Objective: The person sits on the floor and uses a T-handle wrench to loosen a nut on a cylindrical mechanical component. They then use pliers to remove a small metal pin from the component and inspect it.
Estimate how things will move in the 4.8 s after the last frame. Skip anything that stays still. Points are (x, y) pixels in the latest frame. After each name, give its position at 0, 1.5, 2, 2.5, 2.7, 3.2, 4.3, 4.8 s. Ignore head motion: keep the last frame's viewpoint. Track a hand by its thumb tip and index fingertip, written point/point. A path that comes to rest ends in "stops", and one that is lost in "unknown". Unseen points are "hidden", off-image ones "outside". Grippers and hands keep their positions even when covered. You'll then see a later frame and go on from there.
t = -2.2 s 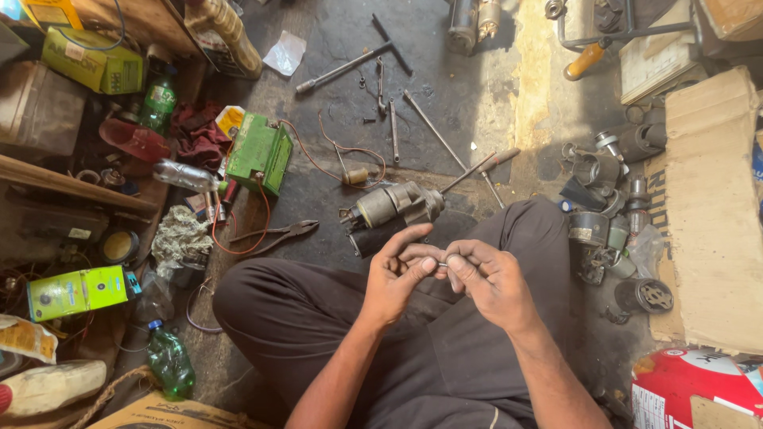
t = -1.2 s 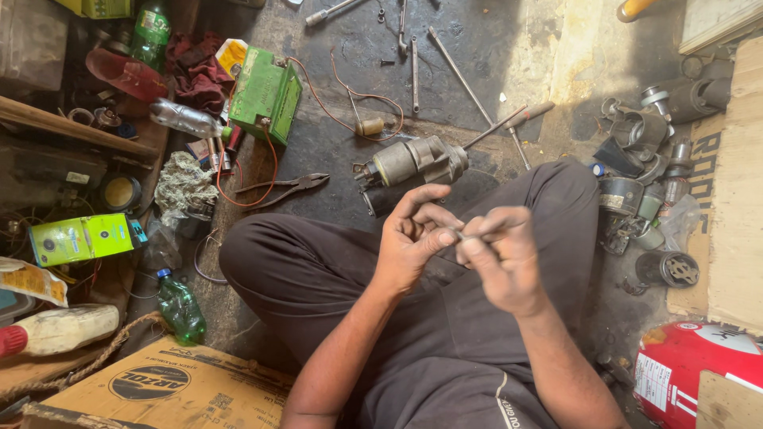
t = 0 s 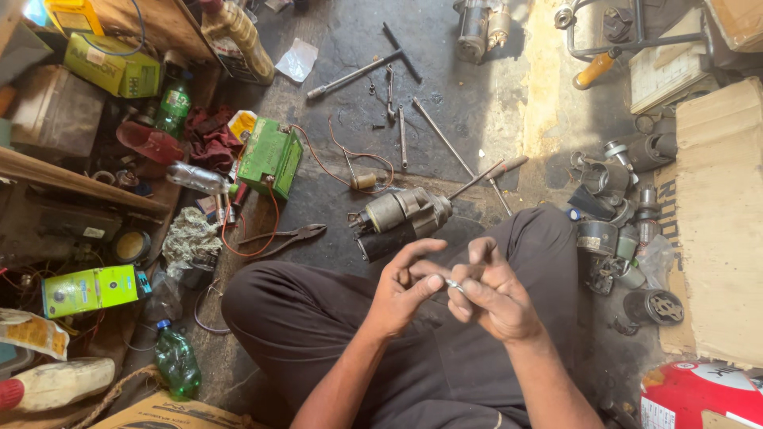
small metal bolt with nut: (453, 284) (459, 280) (465, 294) (466, 290) (465, 292) (465, 289) (460, 287) (459, 289)
left hand: (440, 279)/(439, 242) (446, 282)/(444, 261) (450, 283)/(450, 266) (453, 288)/(446, 292) (451, 285)/(439, 295) (446, 295)/(439, 293) (450, 289)/(439, 288) (456, 283)/(447, 296)
right hand: (469, 285)/(474, 259) (455, 284)/(463, 273) (457, 298)/(463, 287) (460, 296)/(466, 286) (457, 299)/(463, 287) (459, 297)/(465, 286) (462, 294)/(469, 286) (461, 297)/(470, 290)

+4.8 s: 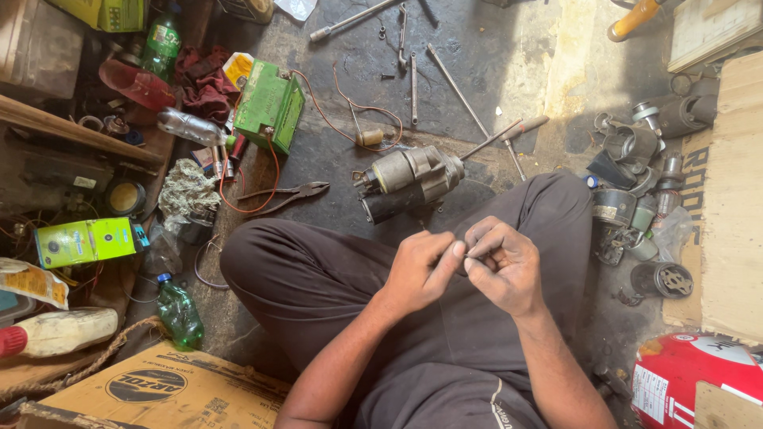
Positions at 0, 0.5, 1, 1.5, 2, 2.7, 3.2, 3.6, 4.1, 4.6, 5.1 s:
small metal bolt with nut: (467, 254) (461, 256) (464, 250) (466, 253) (472, 253) (464, 252) (467, 255) (461, 243) (454, 230) (461, 242) (457, 242)
left hand: (465, 247)/(454, 260) (461, 244)/(456, 256) (457, 250)/(448, 248) (455, 249)/(448, 250) (464, 250)/(452, 258) (459, 250)/(450, 259) (463, 255)/(456, 257) (474, 260)/(463, 261) (448, 229)/(450, 232) (458, 248)/(466, 233) (456, 246)/(462, 232)
right hand: (469, 261)/(479, 256) (466, 263)/(475, 259) (466, 259)/(479, 241) (468, 258)/(486, 230) (472, 258)/(495, 228) (468, 260)/(492, 229) (476, 255)/(475, 258) (478, 266)/(478, 264) (492, 180)/(492, 166) (450, 155)/(449, 150) (409, 99)/(428, 91)

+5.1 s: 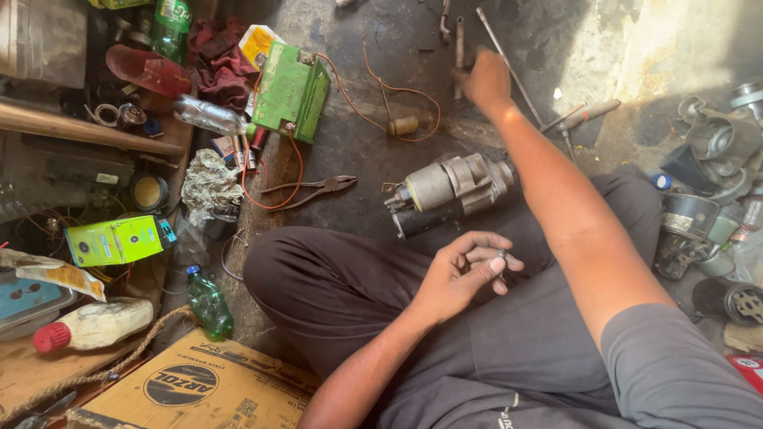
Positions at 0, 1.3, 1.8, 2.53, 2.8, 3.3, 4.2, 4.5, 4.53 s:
small metal bolt with nut: (500, 256) (483, 245) (500, 270) (495, 248) (493, 249) (499, 248) (484, 269) (497, 264) (499, 263)
steel ring spanner: (459, 57) (559, 334) (540, 328) (543, 321) (542, 321) (520, 316) (514, 328) (525, 321) (525, 319)
left hand: (498, 262)/(506, 244) (475, 240)/(487, 224) (492, 260)/(509, 248) (492, 257)/(497, 230) (480, 240)/(484, 216) (483, 247)/(487, 234) (475, 257)/(491, 256) (487, 260)/(500, 256) (488, 260)/(500, 256)
right hand: (450, 71)/(474, 60) (554, 286)/(526, 281) (541, 283)/(534, 272) (528, 279)/(529, 261) (532, 286)/(536, 265) (513, 293)/(517, 270) (502, 299)/(507, 282) (515, 297)/(518, 279) (516, 295)/(519, 278)

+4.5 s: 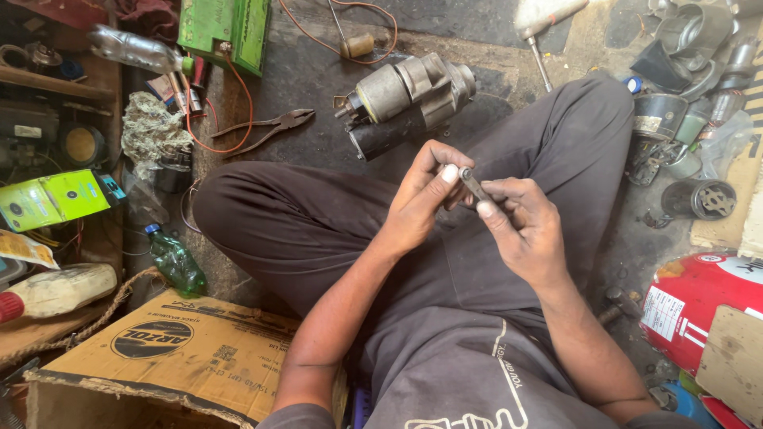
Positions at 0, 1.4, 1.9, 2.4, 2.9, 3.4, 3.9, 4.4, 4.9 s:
small metal bolt with nut: (464, 173) (469, 163) (472, 159) (430, 196) (442, 189) (454, 203) (474, 169) (473, 166) (497, 180)
steel ring spanner: (479, 194) (468, 195) (468, 191) (425, 227) (434, 230) hidden hidden hidden hidden
dark metal pliers: (273, 125) (273, 125) (273, 125) (273, 125) (268, 127) (387, 186) (570, 261) (548, 231) (528, 205)
left hand: (451, 171)/(465, 166) (450, 160)/(465, 156) (453, 162)/(466, 151) (415, 199)/(432, 179) (428, 188)/(459, 178) (479, 211)/(480, 197) (467, 176)/(484, 154) (458, 167)/(474, 162) (475, 182)/(487, 173)
right hand: (484, 206)/(486, 189) (467, 202)/(478, 188) (470, 201)/(475, 190) (446, 228)/(434, 204) (298, 144)/(289, 110) (406, 199)/(405, 176) (567, 240)/(545, 214) (542, 264)/(548, 241) (548, 247)/(540, 209)

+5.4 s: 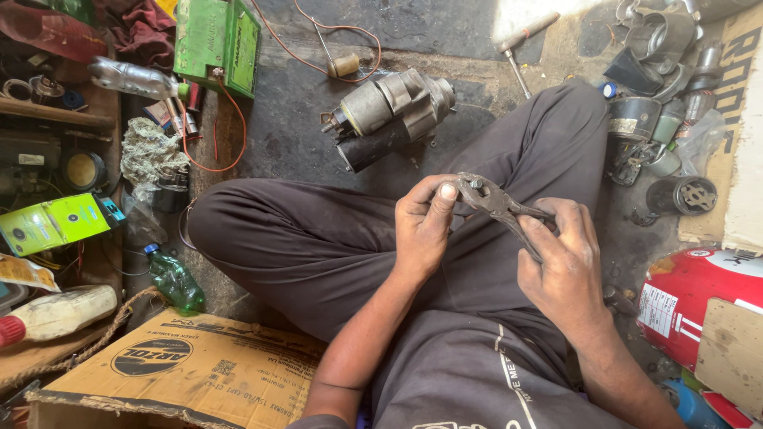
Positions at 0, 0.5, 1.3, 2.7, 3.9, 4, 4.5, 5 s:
small metal bolt with nut: (475, 185) (478, 177) hidden (457, 174) (504, 197) (500, 191) stops
steel ring spanner: hidden hidden (529, 188) (483, 223) (569, 154) (562, 166) (522, 199) (535, 199)
dark metal pliers: (503, 207) (504, 207) (407, 192) (446, 214) (472, 233) (469, 230) stops
left hand: (450, 187)/(465, 184) (476, 209)/(472, 168) (432, 170)/(447, 195) (469, 236)/(458, 235) (479, 268)/(471, 255) (478, 263)/(471, 252) (472, 259)/(468, 251) (471, 267)/(464, 252)
right hand: (529, 245)/(519, 215) (519, 234)/(524, 227) (529, 213)/(517, 205) (492, 214)/(481, 215) (535, 211)/(546, 179) (531, 205)/(543, 174) (513, 206)/(522, 187) (524, 212)/(534, 199)

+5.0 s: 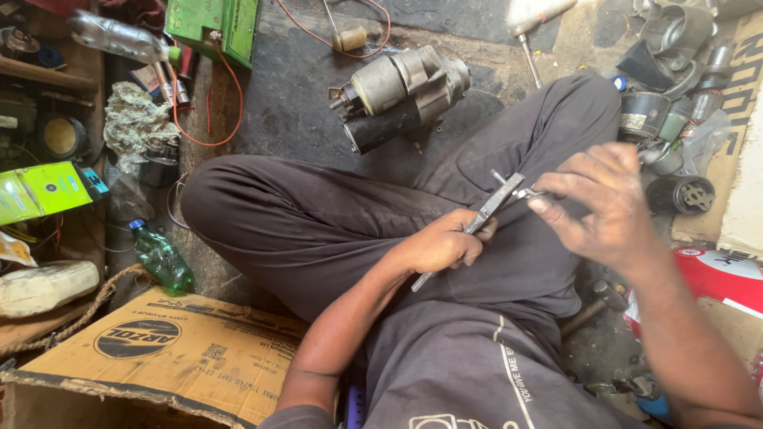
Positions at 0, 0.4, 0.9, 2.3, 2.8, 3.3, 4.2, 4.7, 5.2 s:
small metal bolt with nut: (505, 184) (509, 189) (500, 180) (501, 190) (506, 195) (507, 195) (502, 200) (504, 202) (509, 205)
steel ring spanner: (546, 191) (614, 143) (516, 217) (508, 224) (592, 184) hidden hidden hidden hidden
dark metal pliers: (480, 218) (483, 223) (479, 217) (488, 219) (484, 229) (487, 231) (486, 232) (491, 235) (495, 239)
left hand: (474, 257)/(467, 241) (475, 260)/(471, 246) (475, 252)/(473, 241) (481, 248)/(492, 234) (477, 264)/(470, 248) (481, 262)/(476, 252) (483, 258)/(496, 240) (518, 263)/(485, 260) (500, 274)/(484, 263)
right hand: (533, 203)/(545, 190) (544, 208)/(550, 182) (534, 203)/(522, 199) (530, 206)/(518, 196) (531, 215)/(542, 198) (516, 215)/(528, 211) (516, 215)/(516, 212) (522, 215)/(521, 212) (524, 217)/(524, 213)

